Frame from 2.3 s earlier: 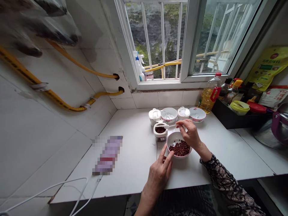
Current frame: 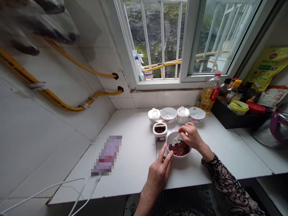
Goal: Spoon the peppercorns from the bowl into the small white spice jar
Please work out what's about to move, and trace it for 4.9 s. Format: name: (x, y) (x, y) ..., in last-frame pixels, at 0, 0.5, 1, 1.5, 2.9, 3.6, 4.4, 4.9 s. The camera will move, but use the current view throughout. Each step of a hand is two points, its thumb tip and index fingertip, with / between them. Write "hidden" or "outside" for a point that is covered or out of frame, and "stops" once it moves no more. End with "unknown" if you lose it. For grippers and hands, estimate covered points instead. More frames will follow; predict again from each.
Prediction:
small white plastic spoon: (177, 138) (176, 140) (173, 130) (171, 127) (175, 134) (177, 133) (176, 139) (175, 141)
right hand: (181, 132)/(179, 135) (182, 132)/(179, 133) (181, 126)/(179, 126) (179, 126)/(175, 127) (182, 128)/(180, 129) (183, 128)/(180, 130) (182, 132)/(179, 134) (181, 134)/(178, 136)

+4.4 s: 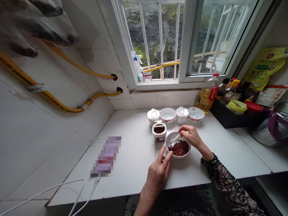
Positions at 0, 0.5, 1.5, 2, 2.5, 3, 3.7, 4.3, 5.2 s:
small white plastic spoon: (176, 139) (174, 141) (166, 127) (173, 143) (176, 141) (176, 141) (173, 129) (174, 130) (177, 139)
right hand: (181, 132)/(178, 134) (180, 134)/(177, 136) (174, 127)/(170, 128) (177, 136)/(174, 140) (180, 133)/(177, 137) (182, 133)/(179, 134) (180, 125)/(178, 126) (180, 126)/(176, 128) (183, 132)/(180, 133)

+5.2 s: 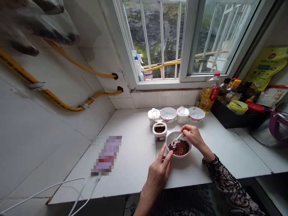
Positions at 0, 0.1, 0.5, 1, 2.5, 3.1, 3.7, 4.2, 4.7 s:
small white plastic spoon: (177, 139) (177, 139) (177, 139) (174, 129) (178, 139) (176, 135) (173, 131) (174, 142) (176, 141)
right hand: (184, 132)/(180, 133) (184, 131)/(180, 133) (184, 132)/(181, 133) (181, 126)/(179, 126) (184, 132)/(181, 134) (183, 129)/(180, 130) (179, 128)/(176, 130) (179, 136)/(176, 139) (183, 132)/(180, 134)

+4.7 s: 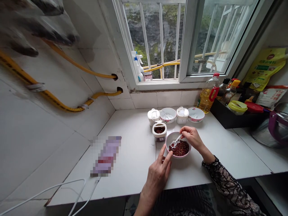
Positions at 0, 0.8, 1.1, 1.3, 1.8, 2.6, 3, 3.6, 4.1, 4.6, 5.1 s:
small white plastic spoon: (176, 141) (166, 126) (169, 128) (175, 131) (174, 145) (176, 140) (177, 140) (176, 138) (164, 128) (174, 142) (177, 140)
right hand: (183, 133)/(180, 134) (173, 124)/(170, 125) (176, 127)/(172, 128) (183, 129)/(179, 131) (180, 138)/(177, 142) (184, 134)/(181, 135) (184, 133)/(182, 135) (184, 132)/(182, 134) (172, 128)/(168, 131) (181, 136)/(177, 140) (184, 134)/(181, 135)

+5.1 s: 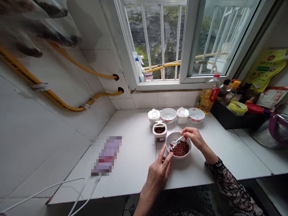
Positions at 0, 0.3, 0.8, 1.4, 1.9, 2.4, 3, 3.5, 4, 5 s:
small white plastic spoon: (177, 140) (177, 139) (178, 137) (168, 127) (174, 145) (177, 140) (177, 140) (177, 140) (177, 137) (175, 143)
right hand: (184, 134)/(181, 136) (185, 133)/(182, 135) (185, 131)/(183, 132) (175, 127)/(172, 129) (180, 138)/(177, 143) (184, 133)/(182, 135) (184, 134)/(181, 135) (184, 134)/(182, 135) (184, 132)/(182, 133) (180, 137)/(177, 141)

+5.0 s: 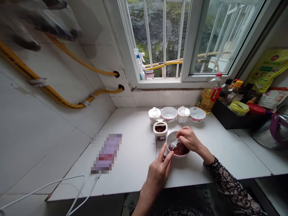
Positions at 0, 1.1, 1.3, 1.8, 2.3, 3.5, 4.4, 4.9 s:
small white plastic spoon: (175, 142) (176, 134) (171, 125) (178, 132) (176, 141) (170, 125) (180, 141) (180, 142)
right hand: (180, 136)/(177, 140) (184, 128)/(182, 129) (179, 123)/(177, 123) (185, 127)/(182, 130) (182, 133)/(180, 136) (179, 124)/(176, 125) (182, 135)/(180, 140) (183, 135)/(182, 139)

